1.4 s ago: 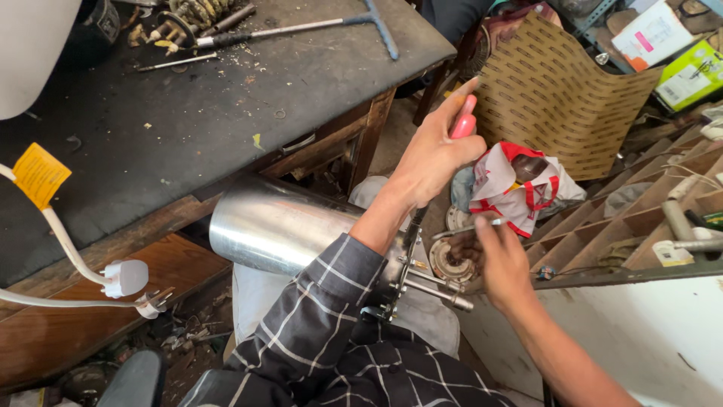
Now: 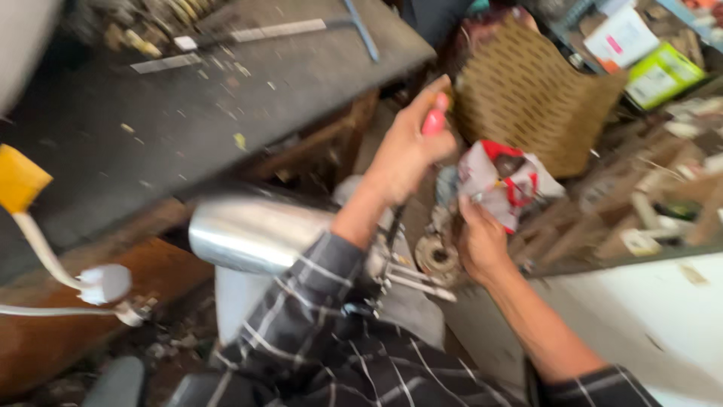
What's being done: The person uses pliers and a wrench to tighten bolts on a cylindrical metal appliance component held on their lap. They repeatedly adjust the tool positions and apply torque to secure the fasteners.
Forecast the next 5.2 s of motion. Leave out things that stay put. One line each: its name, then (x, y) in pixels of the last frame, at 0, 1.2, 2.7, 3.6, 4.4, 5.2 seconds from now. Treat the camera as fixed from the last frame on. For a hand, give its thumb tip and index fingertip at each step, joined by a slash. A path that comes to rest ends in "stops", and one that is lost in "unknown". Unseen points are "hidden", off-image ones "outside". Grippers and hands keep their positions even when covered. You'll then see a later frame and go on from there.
red-handled pliers: (425, 141) (427, 143) (421, 139) (387, 157) (377, 145) (418, 149)
small steel wrench: (465, 206) (411, 223) (418, 220) (417, 280) (413, 262) (414, 271)
left hand: (451, 148)/(450, 88) (446, 154)/(446, 95) (440, 139)/(433, 84) (405, 140)/(388, 53) (389, 134)/(371, 50) (432, 172)/(424, 67)
right hand: (461, 205)/(453, 215) (419, 211)/(414, 221) (426, 202)/(418, 220) (401, 290)/(411, 276) (416, 279)/(407, 264) (421, 285)/(411, 270)

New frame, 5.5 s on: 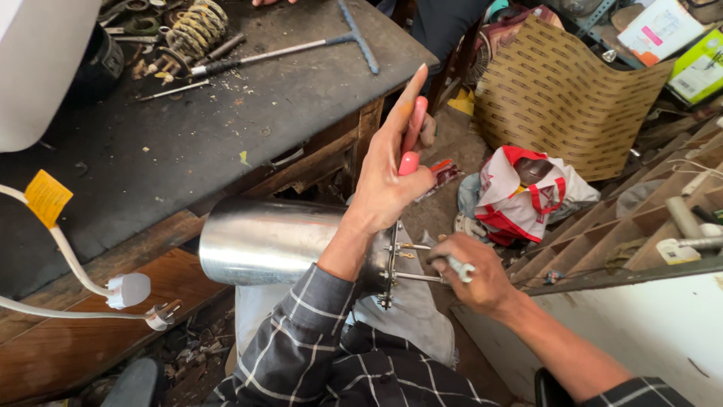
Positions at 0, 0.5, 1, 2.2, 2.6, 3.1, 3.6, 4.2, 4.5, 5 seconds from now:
red-handled pliers: (409, 156) (410, 154) (408, 154) (409, 150) (414, 145) (418, 146) (404, 142) (407, 139) (409, 140) (411, 144)
small steel wrench: (450, 260) (416, 246) (418, 204) (445, 192) (414, 249) (410, 230) (410, 208) (440, 227) (422, 236) (418, 202)
left hand: (425, 175)/(424, 71) (421, 176)/(425, 70) (422, 172)/(423, 69) (425, 165)/(428, 71) (428, 164)/(431, 68) (432, 161)/(432, 65) (425, 159)/(421, 64) stops
right hand: (433, 269)/(431, 262) (408, 250)/(416, 241) (428, 188)/(423, 198) (446, 189)/(441, 196) (418, 260)/(412, 246) (405, 237)/(412, 220) (421, 181)/(412, 194) (437, 224)/(438, 218) (411, 241)/(418, 233) (413, 208)/(414, 203)

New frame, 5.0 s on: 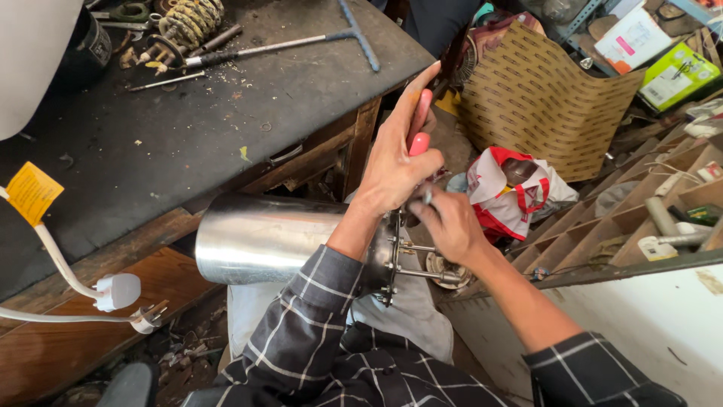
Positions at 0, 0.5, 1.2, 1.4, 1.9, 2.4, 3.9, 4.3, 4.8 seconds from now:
red-handled pliers: (418, 140) (396, 131) (402, 131) (405, 133) (404, 133) (415, 137) (388, 150) (357, 155) (377, 160)
small steel wrench: (420, 199) (401, 199) (439, 209) (423, 234) (419, 244) (415, 245) (426, 225) (421, 224) (419, 218)
cylindrical steel tank with bolted flange: (297, 243) (292, 243) (296, 243) (298, 245) (297, 245) (297, 244) (296, 252) (287, 268) (290, 262)
left hand: (431, 158)/(436, 67) (410, 148)/(412, 62) (416, 150)/(416, 64) (419, 149)/(418, 62) (419, 148)/(415, 62) (433, 155)/(429, 67) (406, 173)/(374, 66) (375, 166)/(337, 68) (396, 187)/(361, 72)
right hand: (416, 205)/(415, 200) (409, 169)/(403, 190) (433, 208)/(431, 207) (420, 238)/(417, 228) (419, 251)/(412, 233) (413, 256)/(412, 231) (418, 227)/(428, 231) (412, 229)/(421, 224) (409, 224)/(419, 221)

